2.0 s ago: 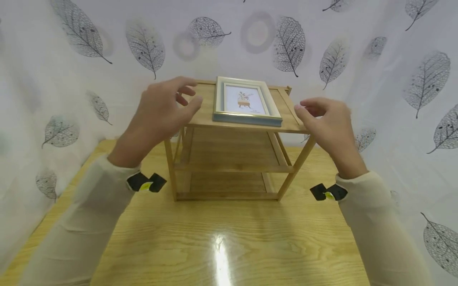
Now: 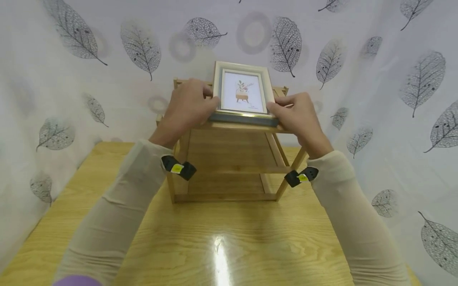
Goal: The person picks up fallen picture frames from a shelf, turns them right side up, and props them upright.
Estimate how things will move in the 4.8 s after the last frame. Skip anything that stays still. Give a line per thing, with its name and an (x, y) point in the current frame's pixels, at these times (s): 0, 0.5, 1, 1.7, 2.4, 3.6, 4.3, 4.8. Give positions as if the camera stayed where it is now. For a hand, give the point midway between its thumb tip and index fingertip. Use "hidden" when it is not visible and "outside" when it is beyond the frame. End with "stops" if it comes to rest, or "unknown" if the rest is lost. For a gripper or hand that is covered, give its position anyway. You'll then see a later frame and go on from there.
cream and blue picture frame: (243, 93) (245, 85) (246, 76) (245, 68) (247, 63) stops
left hand: (211, 106) (218, 100) (219, 88) (216, 87) (214, 87) (217, 78) (218, 84) (220, 85)
right hand: (268, 103) (272, 97) (274, 94) (271, 93) (271, 93) (271, 95) (269, 93) (251, 97)

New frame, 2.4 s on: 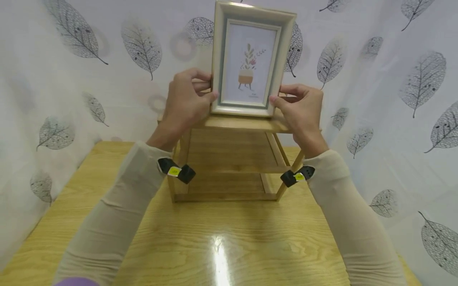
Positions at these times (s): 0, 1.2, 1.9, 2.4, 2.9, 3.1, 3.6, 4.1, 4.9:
left hand: (216, 87) (219, 78) (219, 83) (222, 85) (226, 87) (228, 87) (235, 88) (238, 89) (246, 80)
right hand: (273, 93) (273, 95) (271, 93) (253, 97) (235, 101) (233, 100) (233, 97) (232, 96) (234, 99)

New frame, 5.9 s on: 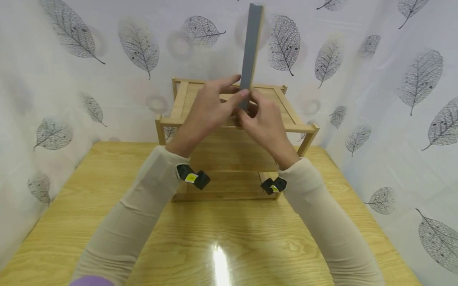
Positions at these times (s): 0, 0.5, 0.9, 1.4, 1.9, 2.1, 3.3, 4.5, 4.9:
cream and blue picture frame: (250, 58) (251, 59) (251, 58) (250, 58) (249, 58) (248, 58) (239, 58) stops
left hand: (245, 83) (244, 86) (244, 90) (243, 89) (240, 90) (236, 89) (221, 89) (217, 90) (215, 85)

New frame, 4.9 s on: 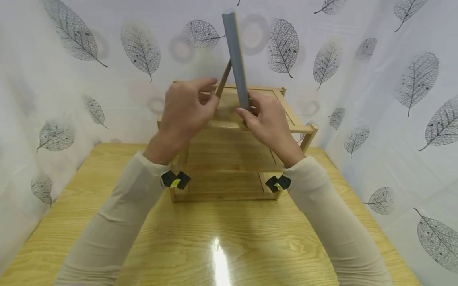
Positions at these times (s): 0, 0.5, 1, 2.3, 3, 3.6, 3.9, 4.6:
left hand: (216, 87) (236, 88) (246, 96) (241, 93) (233, 87) (228, 88) (226, 88) (225, 85)
right hand: (237, 104) (235, 104) (239, 105) (245, 102) (259, 101) (264, 99) (265, 96) (260, 96)

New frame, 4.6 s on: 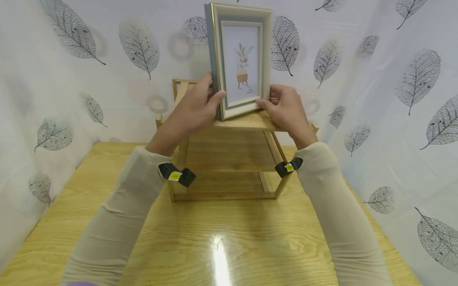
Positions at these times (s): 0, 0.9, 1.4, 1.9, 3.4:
left hand: (224, 84) (222, 79) (215, 76) (215, 76) (212, 84)
right hand: (260, 94) (263, 96) (264, 98) (267, 102) (269, 103)

